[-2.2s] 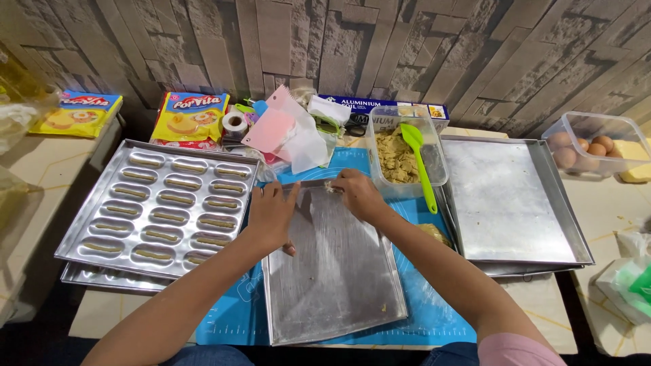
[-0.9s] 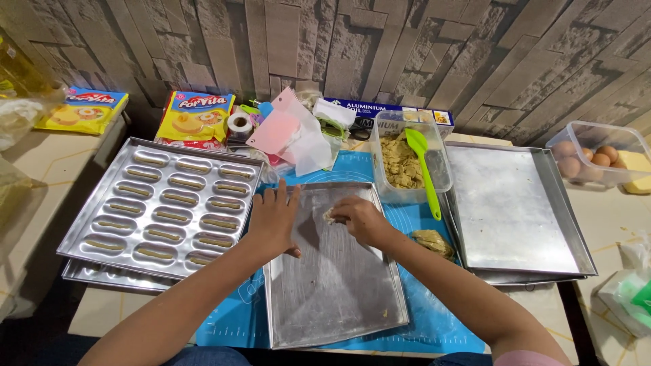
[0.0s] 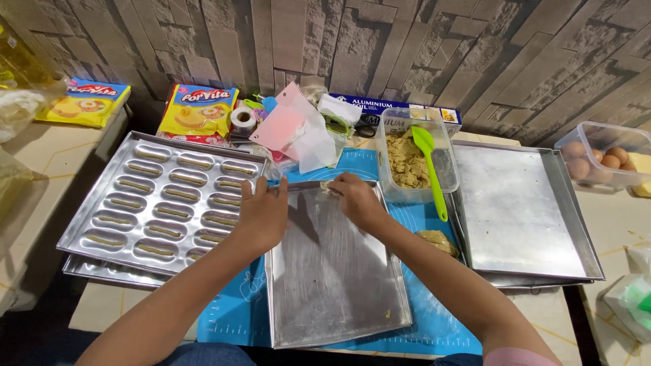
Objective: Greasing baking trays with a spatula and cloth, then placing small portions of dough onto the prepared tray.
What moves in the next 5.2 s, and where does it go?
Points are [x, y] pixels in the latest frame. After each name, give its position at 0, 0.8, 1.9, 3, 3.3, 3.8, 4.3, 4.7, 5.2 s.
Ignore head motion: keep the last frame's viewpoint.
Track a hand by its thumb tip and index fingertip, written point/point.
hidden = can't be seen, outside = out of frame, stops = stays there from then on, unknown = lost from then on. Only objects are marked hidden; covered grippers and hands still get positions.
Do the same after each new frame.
small greasy tissue wad: [328, 187] [289, 191] [337, 257] [316, 270] [293, 269] [318, 294] [339, 305] [322, 233] [373, 252]
left hand: [286, 230]/[285, 180] [273, 211]/[276, 174] [274, 265]/[274, 264] [277, 323]/[249, 337] [275, 327]/[244, 352] [273, 324]/[240, 351] [270, 324]/[246, 346] [274, 321]/[252, 340] [274, 317]/[256, 339]
right hand: [343, 191]/[329, 190] [292, 192]/[296, 199] [351, 254]/[336, 256] [320, 276]/[310, 271] [310, 271]/[293, 278] [335, 282]/[320, 295] [347, 293]/[335, 302] [336, 230]/[324, 229] [385, 252]/[374, 253]

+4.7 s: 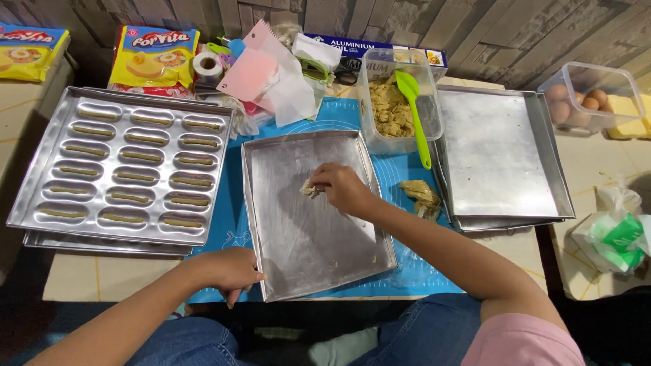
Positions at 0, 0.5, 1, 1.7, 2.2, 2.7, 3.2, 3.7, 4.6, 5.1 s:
small greasy tissue wad: [308, 188] [361, 204] [362, 231] [362, 251] [360, 207] [358, 213] [357, 213] [357, 209] [356, 215] [358, 218]
left hand: [264, 277]/[244, 296] [265, 273]/[248, 295] [260, 275]/[250, 294] [264, 276]/[260, 293] [262, 276]/[259, 292] [262, 275]/[260, 291] [261, 275]/[258, 292] [261, 274]/[259, 290] [261, 273]/[254, 295] [263, 275]/[256, 295]
right hand: [323, 185]/[310, 185] [373, 204]/[362, 206] [377, 235]/[373, 241] [371, 254]/[368, 255] [375, 210]/[363, 211] [366, 218]/[371, 220] [372, 206]/[360, 207] [367, 224]/[373, 225] [364, 211]/[368, 211] [357, 227]/[352, 212]

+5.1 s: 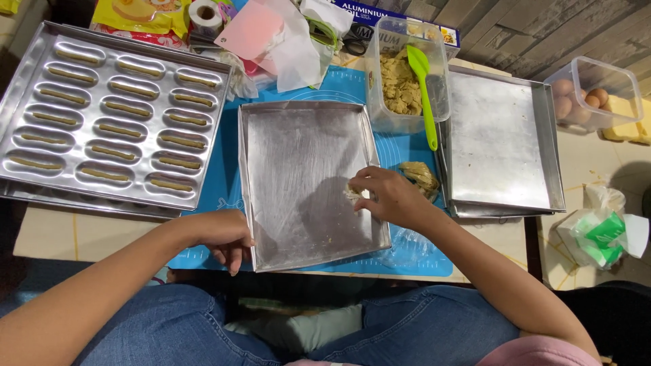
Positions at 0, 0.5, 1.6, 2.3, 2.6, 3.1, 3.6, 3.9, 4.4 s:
small greasy tissue wad: [355, 194] [350, 207] [364, 177] [360, 212] [349, 222] [332, 232] [320, 238] [316, 240] [310, 245]
right hand: [353, 203]/[350, 188] [360, 204]/[352, 214] [359, 180]/[356, 178] [361, 209]/[357, 214] [352, 216]/[342, 219] [341, 230]/[326, 235] [324, 248]/[314, 242] [319, 248]/[312, 245] [318, 246]/[311, 250]

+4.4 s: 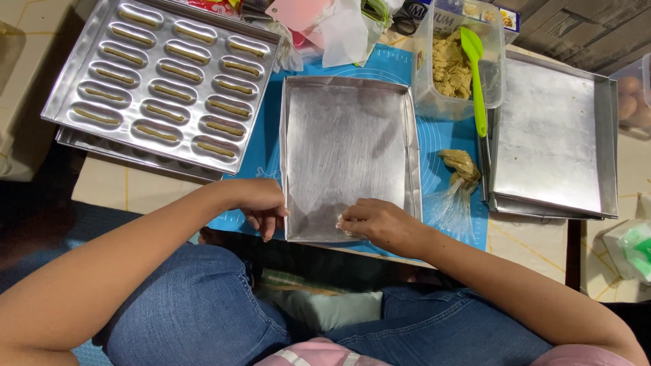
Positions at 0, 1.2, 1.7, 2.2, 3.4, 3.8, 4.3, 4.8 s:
small greasy tissue wad: [344, 225] [336, 214] [338, 211] [333, 209] [334, 231] [330, 223] [383, 73] hidden
left hand: [287, 212]/[274, 234] [287, 214]/[279, 229] [288, 214]/[278, 232] [289, 213]/[278, 230] [286, 205]/[275, 238] [283, 211]/[265, 240] [271, 225]/[272, 232] [281, 228]/[271, 223]
right hand: [352, 226]/[344, 230] [335, 219]/[332, 217] [336, 207]/[335, 206] [338, 215]/[332, 213] [344, 228]/[331, 235] [332, 221]/[335, 229] [389, 76]/[385, 82] [299, 48]/[305, 52]

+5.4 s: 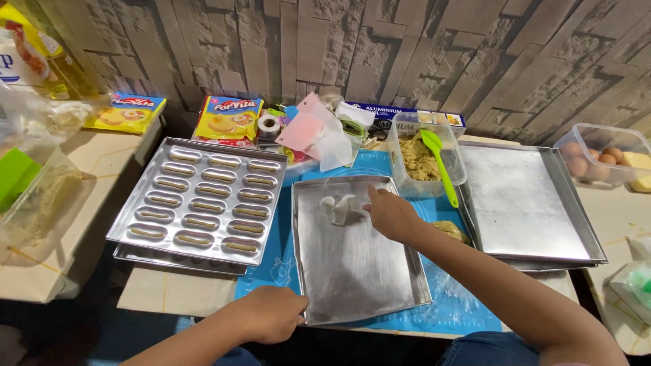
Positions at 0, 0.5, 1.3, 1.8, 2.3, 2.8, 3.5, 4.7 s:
white paper tissue: [343, 208] [317, 210] [376, 191] [372, 184] [355, 186] [339, 234] [360, 186] [314, 195]
left hand: [301, 322]/[288, 324] [298, 306]/[297, 312] [307, 302]/[303, 283] [315, 305]/[292, 237] [312, 308]/[291, 253] stops
right hand: [364, 206]/[368, 192] [317, 245]/[310, 214] [362, 223]/[375, 191] [350, 213]/[370, 183] [332, 224]/[347, 190] [331, 285]/[331, 239] [342, 216]/[355, 185] [321, 189]/[317, 190]

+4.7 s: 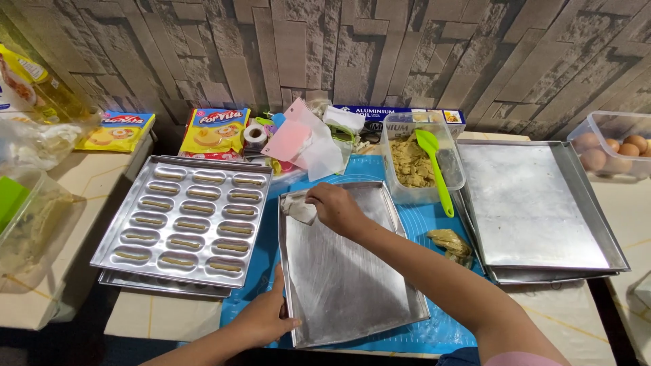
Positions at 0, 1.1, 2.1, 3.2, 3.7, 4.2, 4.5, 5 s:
white paper tissue: [299, 208] [310, 286] [309, 263] [370, 191] [373, 205] [394, 267] [382, 263] [396, 300]
left hand: [300, 324]/[278, 263] [301, 332]/[280, 260] [300, 334]/[280, 260] [287, 347]/[278, 305] [293, 359]/[284, 362] [291, 354]/[278, 356] [292, 354]/[278, 354] [297, 354]/[276, 351]
right hand: [309, 199]/[306, 201] [325, 325]/[295, 303] [319, 304]/[299, 270] [345, 221]/[366, 191] [376, 234]/[371, 206] [415, 282]/[392, 273] [402, 276]/[397, 279] [412, 299]/[414, 306]

